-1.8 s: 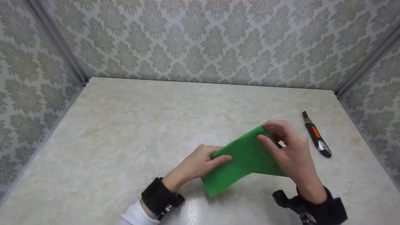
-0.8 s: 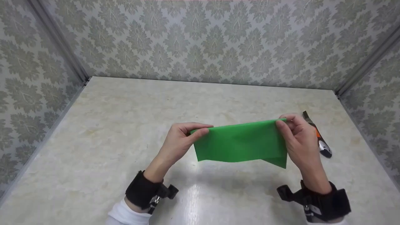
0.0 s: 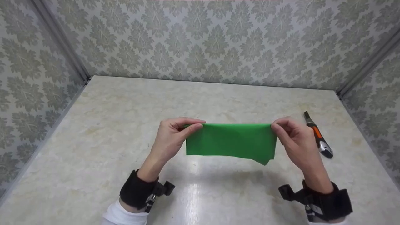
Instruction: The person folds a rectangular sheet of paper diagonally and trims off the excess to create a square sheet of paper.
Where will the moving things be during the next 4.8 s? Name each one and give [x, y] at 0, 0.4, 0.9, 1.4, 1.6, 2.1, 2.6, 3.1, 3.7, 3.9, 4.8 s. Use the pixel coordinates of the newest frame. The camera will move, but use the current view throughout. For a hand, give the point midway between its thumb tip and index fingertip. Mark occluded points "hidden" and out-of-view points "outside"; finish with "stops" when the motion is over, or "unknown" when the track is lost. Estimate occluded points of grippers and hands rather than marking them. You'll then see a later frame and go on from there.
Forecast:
green paper sheet: [234, 141] [236, 143] [240, 144] [242, 146] [241, 146] [238, 147] [240, 151] [242, 153] [247, 157] stops
left hand: [200, 123] [210, 130] [204, 126] [200, 125] [200, 125] [213, 140] [221, 153] [226, 159] [227, 163] [228, 162] [225, 163]
right hand: [267, 126] [255, 132] [262, 129] [260, 128] [260, 128] [255, 133] [249, 133] [253, 134] stops

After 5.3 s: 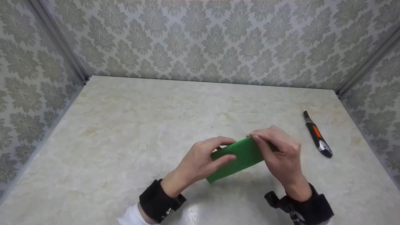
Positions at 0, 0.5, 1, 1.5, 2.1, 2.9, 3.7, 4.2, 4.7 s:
green paper sheet: [241, 157] [229, 164] [235, 162] [249, 149] [261, 140] [246, 138] [241, 139] [284, 162] [229, 139]
left hand: [232, 150] [229, 150] [226, 149] [221, 145] [211, 138] [196, 128] [194, 126] [220, 145] [199, 130]
right hand: [246, 135] [231, 147] [237, 140] [267, 124] [286, 116] [277, 125] [270, 132] [228, 147] [248, 136]

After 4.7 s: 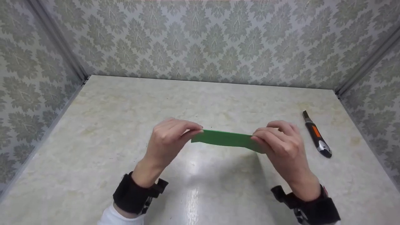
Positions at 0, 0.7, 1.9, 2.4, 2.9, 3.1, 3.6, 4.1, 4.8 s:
green paper sheet: [228, 139] [231, 135] [247, 141] [244, 145] [238, 150] [235, 151] [231, 152] [231, 153] [227, 152]
black and orange utility knife: [317, 134] [317, 134] [317, 134] [317, 134] [317, 134] [317, 134] [316, 133] [312, 134] [285, 144]
left hand: [199, 130] [185, 125] [213, 140] [234, 151] [233, 145] [231, 144] [226, 144] [228, 142] [225, 139]
right hand: [248, 136] [264, 129] [261, 123] [253, 131] [254, 131] [273, 126] [313, 134] [309, 135] [277, 147]

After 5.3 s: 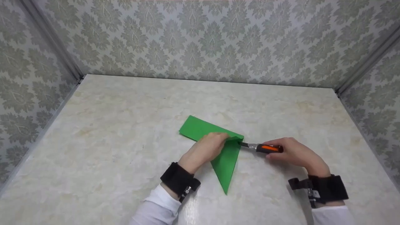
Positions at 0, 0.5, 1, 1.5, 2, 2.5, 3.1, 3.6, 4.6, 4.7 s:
green paper sheet: [226, 153] [225, 154] [226, 153] [224, 152] [221, 151] [220, 150] [218, 152] [219, 154] [222, 158] [222, 158]
left hand: [224, 138] [225, 140] [223, 151] [219, 145] [218, 144] [218, 145] [218, 148] unknown

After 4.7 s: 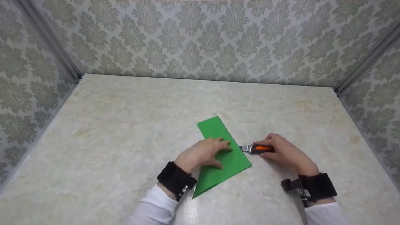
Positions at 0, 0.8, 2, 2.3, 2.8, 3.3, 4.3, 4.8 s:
green paper sheet: [221, 158] [223, 161] [230, 169] [230, 170] [232, 172] [231, 176] [231, 169] [227, 158]
black and orange utility knife: [258, 149] [258, 148] [263, 144] [263, 144] [263, 142] [265, 140] [284, 135] [290, 134]
green paper strip: hidden hidden hidden hidden hidden [245, 163] [243, 153] [236, 142]
right hand: [255, 148] [255, 147] [258, 143] [259, 142] [260, 141] [261, 139] [280, 134] [289, 135]

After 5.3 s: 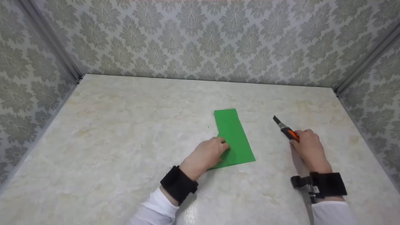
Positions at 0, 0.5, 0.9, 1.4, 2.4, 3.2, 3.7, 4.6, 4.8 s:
green paper sheet: [224, 151] [224, 150] [224, 150] [225, 146] [222, 140] [232, 133] [240, 131] [240, 134] [240, 134]
green paper strip: [234, 136] [235, 136] [232, 136] [240, 132] [260, 134] [264, 144] stops
left hand: [220, 152] [217, 162] [214, 161] [213, 158] [203, 142] [212, 144] [216, 144] [217, 135] [214, 134]
right hand: [288, 136] [251, 137] [233, 152] [239, 150] [258, 149] [248, 130] [254, 125] stops

